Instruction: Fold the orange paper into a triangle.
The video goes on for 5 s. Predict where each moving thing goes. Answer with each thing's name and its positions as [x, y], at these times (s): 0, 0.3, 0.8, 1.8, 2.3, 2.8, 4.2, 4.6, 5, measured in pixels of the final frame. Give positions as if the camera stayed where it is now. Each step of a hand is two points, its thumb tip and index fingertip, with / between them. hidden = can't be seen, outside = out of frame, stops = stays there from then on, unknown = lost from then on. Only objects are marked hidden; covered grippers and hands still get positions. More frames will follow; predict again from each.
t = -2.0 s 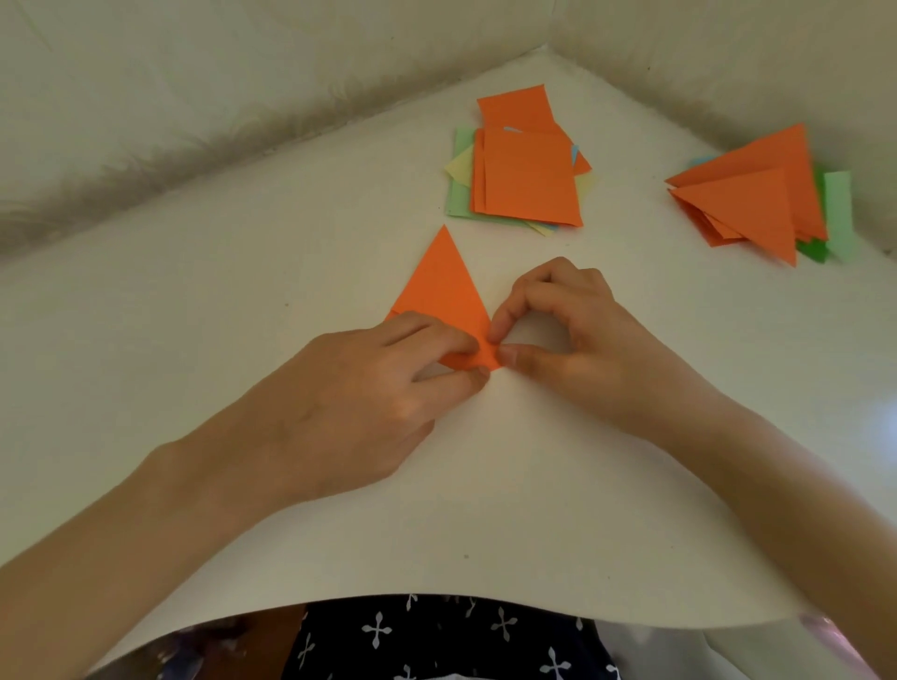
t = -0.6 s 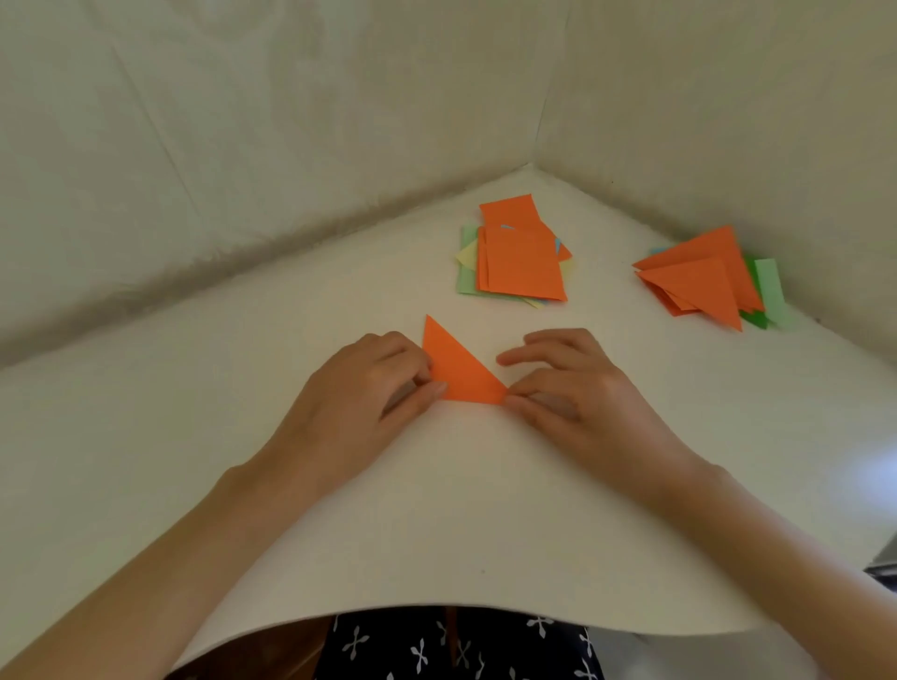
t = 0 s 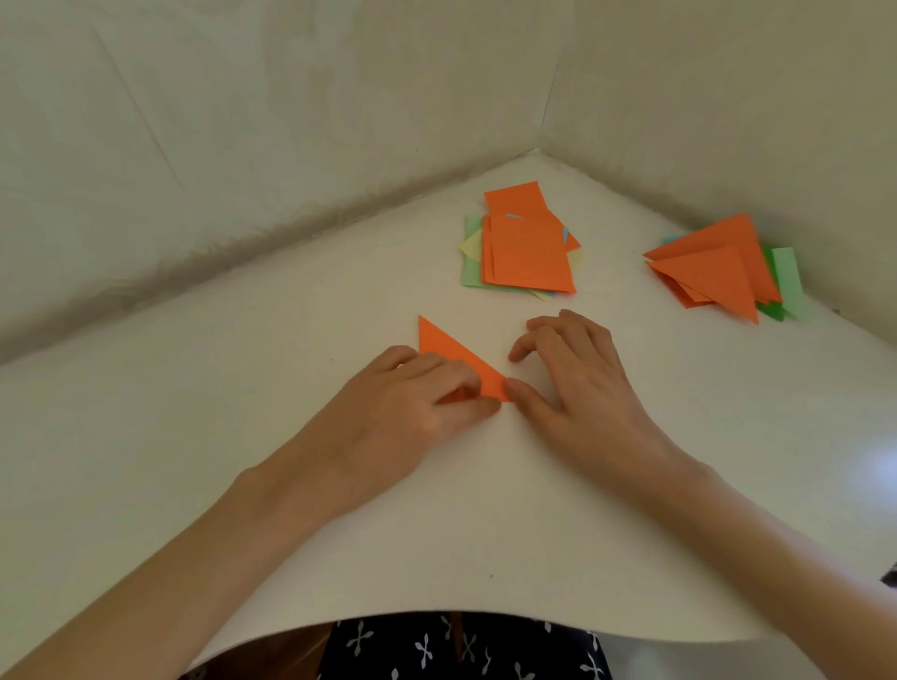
orange paper sheet: [451, 358] [452, 359] [454, 359] [456, 372] [428, 340] [398, 309] [453, 311] [424, 299] [432, 306]
left hand: [440, 400]/[488, 394] [426, 403]/[483, 390] [448, 415]/[489, 394] [415, 431]/[461, 401] [382, 315]/[363, 295] [390, 332]/[373, 288] [400, 338]/[428, 333] [370, 338]/[407, 316] [398, 340]/[412, 317]
right hand: [504, 375]/[509, 355] [516, 371]/[505, 340] [515, 370]/[495, 336] [537, 373]/[528, 319] [485, 357]/[492, 354] [448, 343]/[439, 346] [495, 299]/[503, 258] [479, 353]/[466, 325] [473, 330]/[462, 315]

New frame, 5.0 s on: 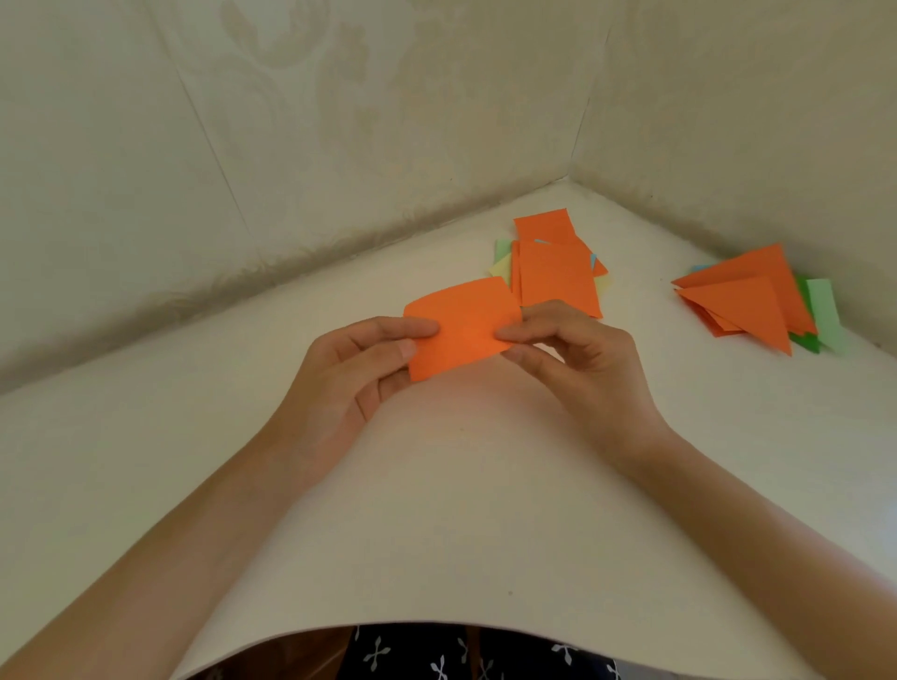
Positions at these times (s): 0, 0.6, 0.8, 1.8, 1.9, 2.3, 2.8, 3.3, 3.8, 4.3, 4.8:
orange paper sheet: [461, 327] [453, 300] [447, 297] [428, 343] [431, 345] [458, 390] [455, 388] [429, 374] [445, 384] [459, 402] [454, 383]
left hand: [428, 358]/[443, 337] [419, 335]/[418, 331] [449, 346]/[426, 341] [436, 348]/[413, 313] [434, 354]/[414, 316] [437, 388]/[454, 344] [441, 424]/[451, 398] [445, 424]/[458, 397] [455, 431]/[452, 393] [430, 400]/[414, 397] [459, 385]/[431, 334]
right hand: [500, 351]/[489, 337] [495, 353]/[495, 353] [492, 339]/[493, 348] [494, 351]/[480, 331] [504, 337]/[500, 324] [498, 385]/[493, 374] [558, 402]/[508, 382] [456, 349]/[416, 327] [524, 410]/[497, 393] [507, 385]/[498, 389] [469, 379]/[460, 359]

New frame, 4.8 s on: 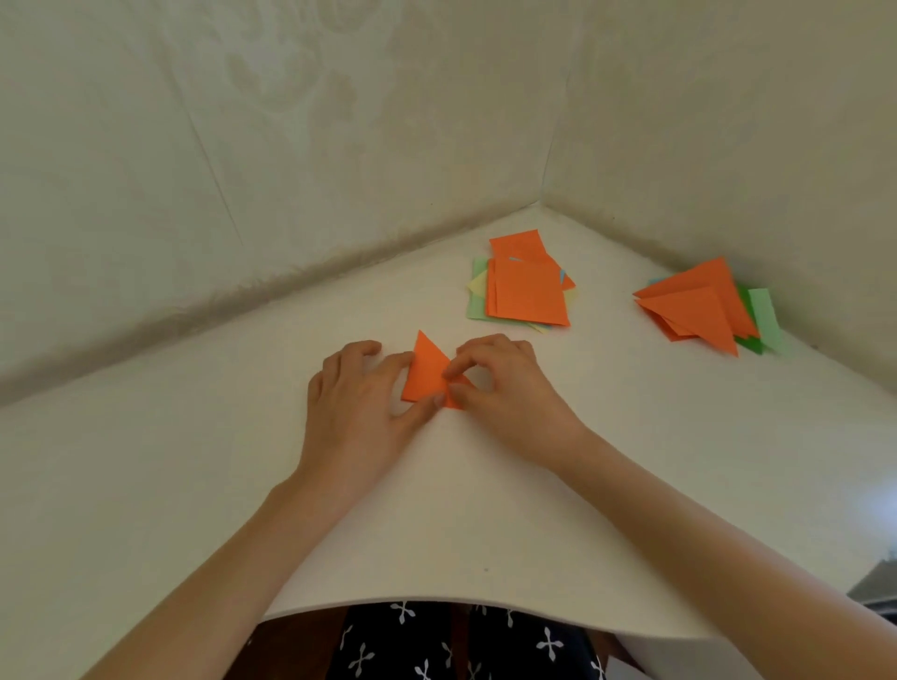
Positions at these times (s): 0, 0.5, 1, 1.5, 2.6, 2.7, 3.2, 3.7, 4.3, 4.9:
orange paper sheet: [430, 376] [450, 391] [461, 397] [473, 340] [676, 298] [685, 311] stops
orange paper sheet: [531, 292] [531, 292] [531, 292] [531, 292] [531, 292] [531, 292] [532, 310] [464, 378] stops
left hand: [440, 388]/[414, 343] [431, 387]/[427, 358] [430, 383]/[428, 360] [451, 366]/[455, 344] [456, 354]/[466, 349] [440, 360]/[454, 351] [439, 362]/[447, 361] [451, 412]/[453, 388] [455, 387]/[447, 399] [445, 379]/[427, 404]
right hand: [449, 382]/[440, 365] [454, 390]/[434, 355] [456, 408]/[471, 362] [471, 350]/[493, 316] [695, 333]/[680, 322] [638, 312]/[626, 300] [517, 340]/[515, 323] [479, 404]/[471, 394] [513, 364]/[512, 384] [505, 356]/[530, 385]

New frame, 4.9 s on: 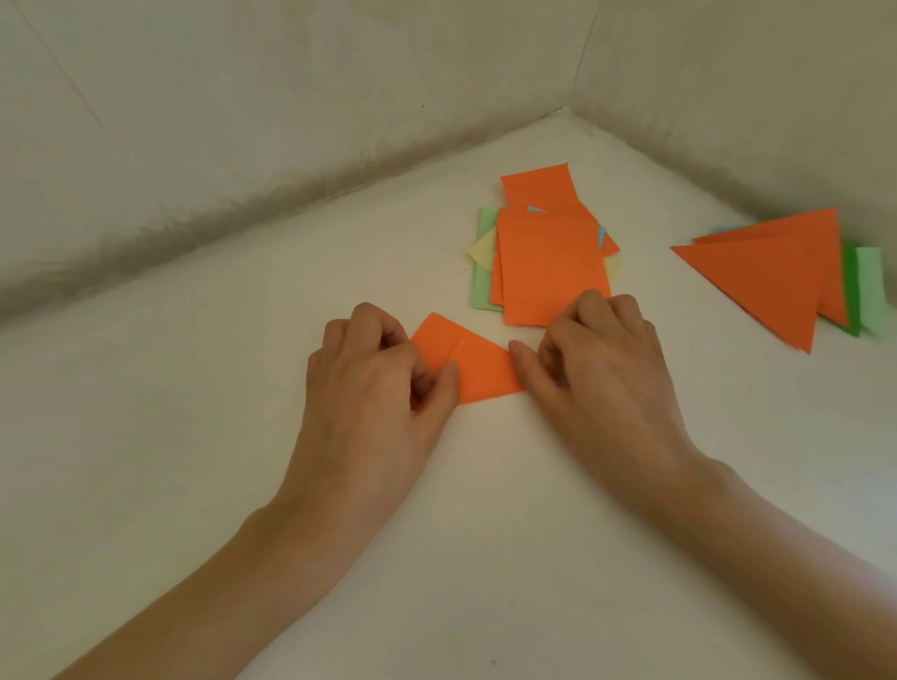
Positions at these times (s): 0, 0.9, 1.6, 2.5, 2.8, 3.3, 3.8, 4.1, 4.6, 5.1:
orange paper sheet: [467, 362] [471, 363] [472, 362] [448, 368] [454, 363] [499, 397] [497, 405] [502, 415] [496, 415] [491, 422]
left hand: [442, 367]/[417, 406] [466, 386]/[468, 367] [463, 392]/[460, 370] [402, 448]/[393, 415] [451, 460]/[434, 411] [458, 442]/[455, 426] [431, 428]/[468, 405] [465, 427]/[473, 411] [473, 439]/[462, 374] [473, 440]/[459, 377]
right hand: [525, 339]/[554, 374] [522, 341]/[555, 360] [605, 369]/[550, 338] [577, 391]/[526, 368] [576, 400]/[540, 382] [562, 397]/[519, 394] [521, 358]/[530, 375] [511, 349]/[529, 348] [503, 353]/[506, 356] [523, 360]/[517, 364]

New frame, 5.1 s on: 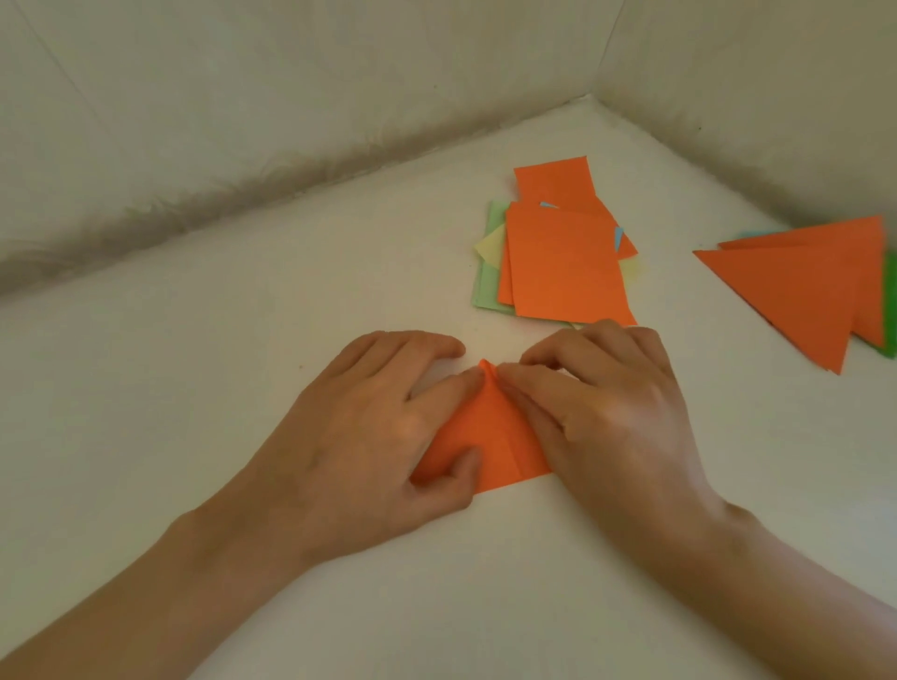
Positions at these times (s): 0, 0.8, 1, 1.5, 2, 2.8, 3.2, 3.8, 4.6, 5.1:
orange paper sheet: [489, 432] [487, 434] [488, 434] [492, 433] [487, 431] [491, 430] [471, 425] [429, 405] [428, 402] [439, 391]
left hand: [468, 452]/[458, 382] [469, 449]/[459, 381] [469, 447]/[458, 378] [471, 448]/[466, 366] [468, 446]/[464, 368] [470, 448]/[465, 369] [382, 399]/[434, 390] [426, 458]/[409, 450] [417, 413]/[404, 392] [396, 435]/[482, 403]
right hand: [527, 368]/[520, 372] [536, 364]/[517, 374] [538, 368]/[519, 373] [553, 375]/[532, 379] [523, 401]/[511, 375] [531, 418]/[526, 388] [520, 510]/[517, 433] [483, 458]/[475, 415] [469, 391]/[511, 385] [502, 409]/[497, 381]

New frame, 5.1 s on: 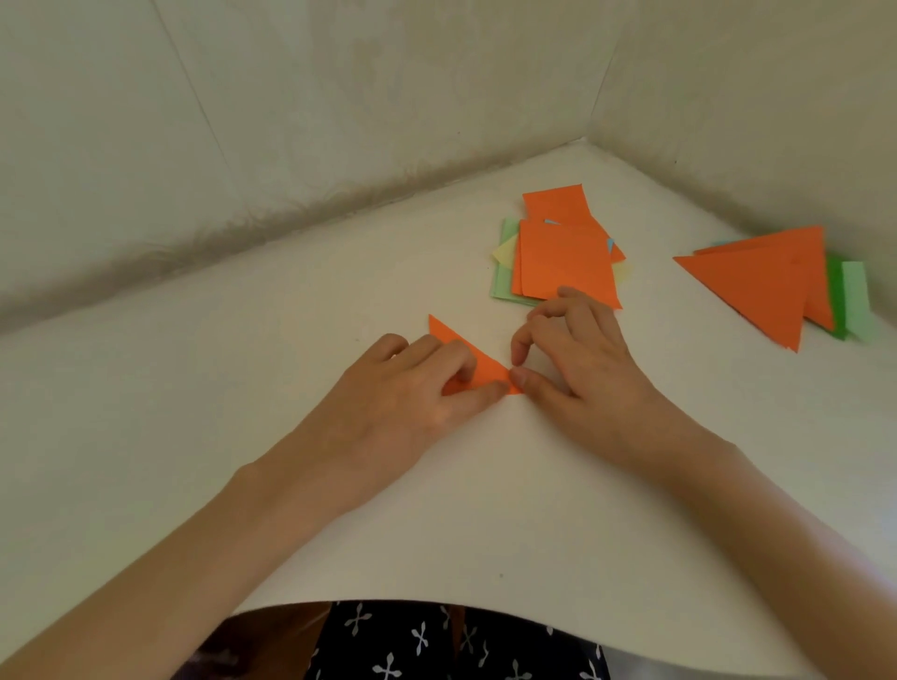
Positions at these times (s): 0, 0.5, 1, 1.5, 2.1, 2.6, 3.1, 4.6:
orange paper sheet: [465, 358] [461, 368] [459, 357] [463, 366] [455, 374] [461, 371] [438, 339] [482, 334]
left hand: [434, 386]/[500, 368] [347, 385]/[422, 378] [432, 408]/[473, 385] [427, 393]/[469, 373] [428, 375]/[445, 344] [434, 375]/[458, 340] [414, 301]/[415, 294] [462, 344]/[432, 363]
right hand: [516, 369]/[511, 357] [514, 370]/[507, 355] [486, 366]/[505, 347] [497, 383]/[500, 364] [506, 385]/[496, 374] [518, 379]/[505, 375] [526, 368]/[485, 356] [513, 346]/[527, 364]

